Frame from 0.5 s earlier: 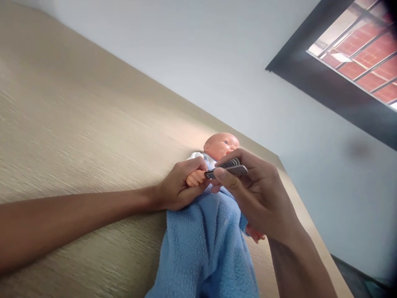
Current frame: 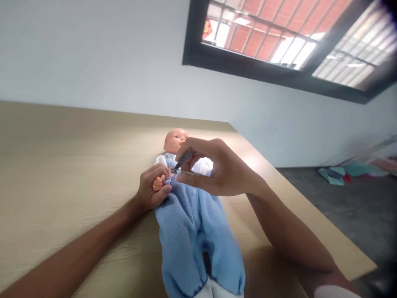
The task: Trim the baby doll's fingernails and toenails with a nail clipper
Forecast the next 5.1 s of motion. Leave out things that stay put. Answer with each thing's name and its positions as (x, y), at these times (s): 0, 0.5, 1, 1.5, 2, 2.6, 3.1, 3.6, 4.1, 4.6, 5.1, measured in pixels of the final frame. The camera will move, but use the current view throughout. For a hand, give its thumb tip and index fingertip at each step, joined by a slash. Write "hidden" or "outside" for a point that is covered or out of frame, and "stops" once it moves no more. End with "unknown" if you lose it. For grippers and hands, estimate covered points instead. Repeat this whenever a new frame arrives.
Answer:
metal nail clipper: (184, 166) (243, 246) (244, 288) (217, 233) (209, 230) (212, 239) (237, 282) outside outside outside outside
baby doll in blue overalls: (188, 203) (193, 211) (211, 246) (199, 218) (179, 218) (189, 274) (191, 297) (189, 283) (179, 278) (176, 273) (176, 271)
left hand: (172, 184)/(164, 185) (167, 195)/(164, 190) (185, 293)/(203, 270) outside/(201, 281) outside/(207, 288) outside outside outside outside outside outside
right hand: (177, 179)/(181, 166) (238, 266)/(235, 243) outside/(233, 268) (205, 238)/(206, 224) (200, 241)/(202, 223) (204, 259)/(204, 229) outside/(217, 249) unknown

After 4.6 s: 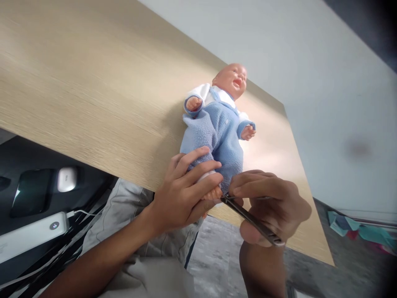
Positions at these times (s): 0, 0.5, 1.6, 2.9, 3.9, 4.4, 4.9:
metal nail clipper: (252, 219) (247, 222) (240, 226) (234, 230) (235, 231) (223, 210) hidden
baby doll in blue overalls: (216, 129) (216, 129) (212, 129) (212, 129) (211, 132) (211, 128) (211, 135)
right hand: (238, 235)/(235, 196) (233, 249)/(233, 198) (224, 239)/(227, 212) (209, 249)/(228, 212) (227, 223)/(229, 215) (239, 214)/(220, 222) unknown

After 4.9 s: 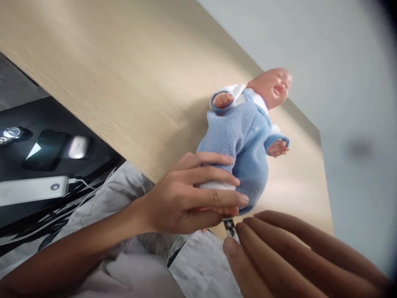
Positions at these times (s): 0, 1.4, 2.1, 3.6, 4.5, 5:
metal nail clipper: hidden (220, 248) (220, 232) (220, 231) (211, 251) (211, 253)

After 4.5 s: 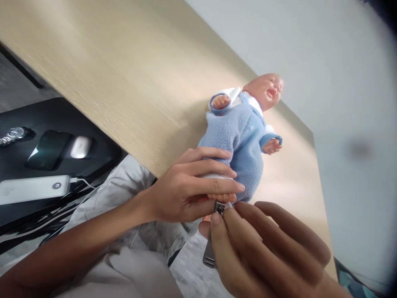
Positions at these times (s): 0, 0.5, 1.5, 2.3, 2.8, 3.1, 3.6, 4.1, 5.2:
metal nail clipper: (213, 234) (213, 236) (216, 208) (214, 235) (212, 236) (209, 233) (207, 235) (210, 226) (208, 229)
left hand: (233, 198)/(241, 190) (233, 200)/(242, 191) (234, 199)/(240, 190) (227, 194)/(240, 190) (229, 195)/(240, 190) (225, 195)/(240, 190) (230, 197)/(240, 190) stops
right hand: (221, 220)/(217, 231) (216, 226)/(217, 238) (230, 237)/(215, 229) (218, 231)/(212, 225) (213, 223)/(211, 223) (217, 217)/(211, 226) (207, 223)/(209, 227) (216, 233)/(202, 216) (215, 222)/(203, 217)

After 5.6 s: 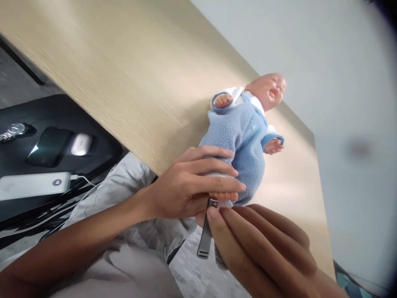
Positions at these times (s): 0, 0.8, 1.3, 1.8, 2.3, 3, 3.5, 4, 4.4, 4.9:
metal nail clipper: (207, 228) (190, 256) (210, 262) (232, 268) (255, 274) (282, 282) (288, 281) (265, 272) (279, 273) (264, 277)
baby doll in blue overalls: (241, 136) (252, 138) (247, 140) (255, 139) (282, 151) (270, 142) (265, 137) (265, 140) (264, 138) (271, 136)
left hand: (235, 200)/(241, 188) (209, 192)/(237, 193) (205, 203)/(215, 197) (211, 207)/(209, 199) (217, 213)/(239, 224) (227, 213)/(245, 214) (221, 207)/(247, 214) (223, 207)/(254, 216) (226, 208)/(249, 215) (225, 210)/(251, 214)
right hand: (224, 223)/(210, 217) (195, 293)/(186, 272) unknown

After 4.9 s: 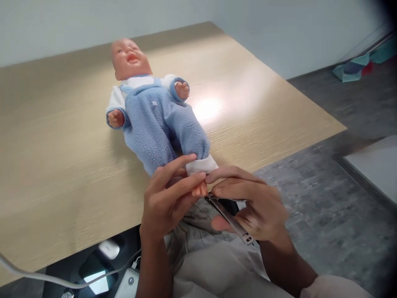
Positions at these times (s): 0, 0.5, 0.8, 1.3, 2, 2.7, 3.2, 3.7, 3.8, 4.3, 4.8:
metal nail clipper: (230, 217) (227, 219) (217, 225) (225, 220) (231, 202) (226, 204) (210, 220) (212, 213) (213, 215) (223, 203) (220, 207)
right hand: (210, 228)/(214, 202) (207, 227)/(212, 206) (195, 225)/(209, 206) (202, 224)/(210, 204) (215, 218)/(213, 195) (204, 212)/(210, 201) (184, 211)/(203, 205) (186, 219)/(204, 205) (185, 225)/(204, 200) (205, 224)/(207, 194) (199, 227)/(207, 196)

